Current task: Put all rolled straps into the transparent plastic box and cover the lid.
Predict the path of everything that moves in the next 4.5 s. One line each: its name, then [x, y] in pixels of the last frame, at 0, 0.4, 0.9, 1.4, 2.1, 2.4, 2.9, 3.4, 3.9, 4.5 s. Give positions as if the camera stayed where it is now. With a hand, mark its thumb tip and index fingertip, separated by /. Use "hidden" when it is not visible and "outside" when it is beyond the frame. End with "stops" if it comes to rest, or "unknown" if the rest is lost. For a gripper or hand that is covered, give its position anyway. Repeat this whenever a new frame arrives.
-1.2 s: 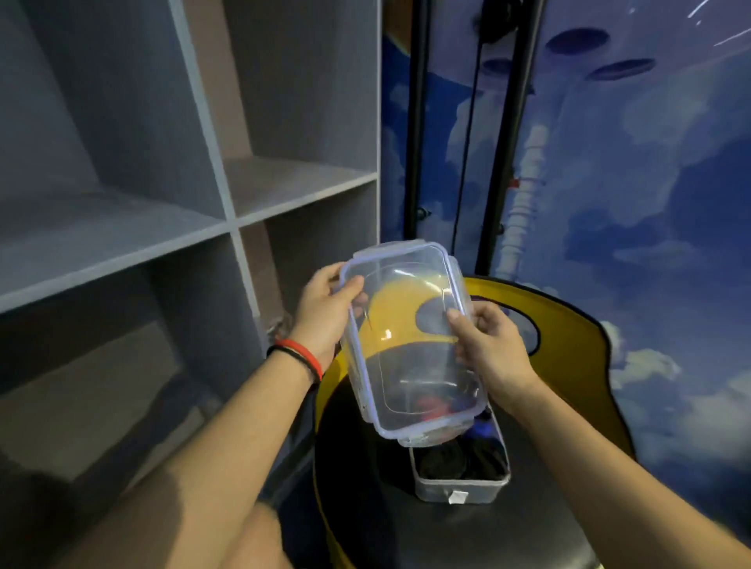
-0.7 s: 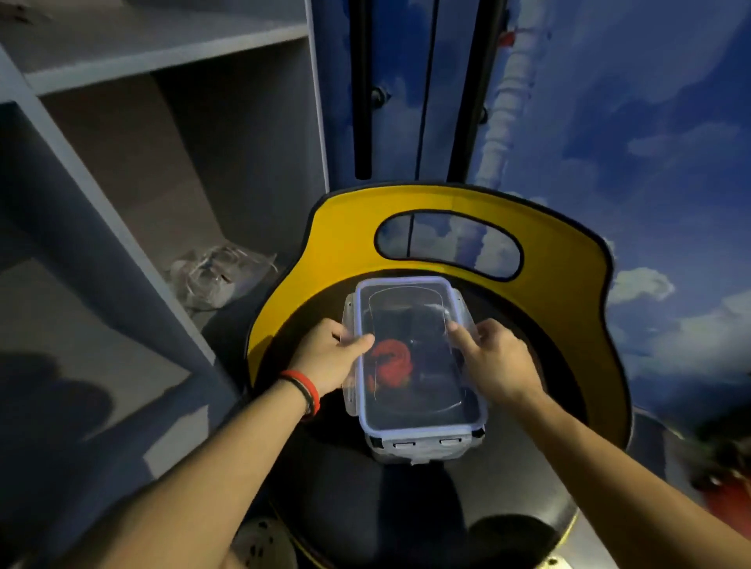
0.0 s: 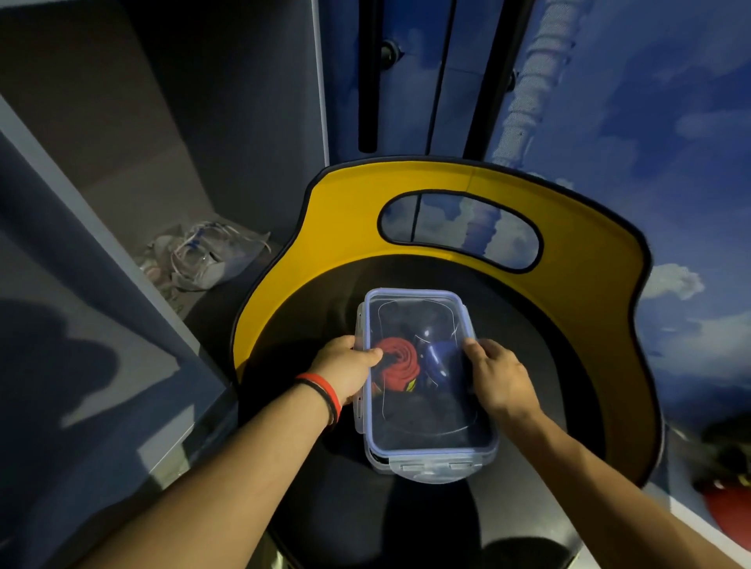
clear plastic lid with blue rim: [422, 375] [423, 377] [420, 391] [423, 393] [420, 370] [420, 370] [423, 368] [422, 368] stops
transparent plastic box with rolled straps: [422, 391] [422, 390] [419, 403] [421, 405] [416, 382] [416, 380] [420, 378] stops
left hand: [378, 347]/[378, 345] [374, 337]/[378, 338] [377, 375]/[369, 373] [417, 326]/[395, 296] [375, 340]/[349, 346] [371, 339]/[365, 341] [366, 344]/[352, 351] [364, 339]/[353, 345] [346, 342]/[340, 326] [345, 334]/[345, 337]
right hand: [470, 336]/[463, 359] [469, 339]/[438, 352] [442, 329]/[439, 359] [460, 377]/[497, 383] [478, 346]/[480, 356] [484, 345]/[469, 346] [485, 338]/[504, 358] [490, 349]/[477, 355] [508, 341]/[491, 358] [503, 342]/[484, 341]

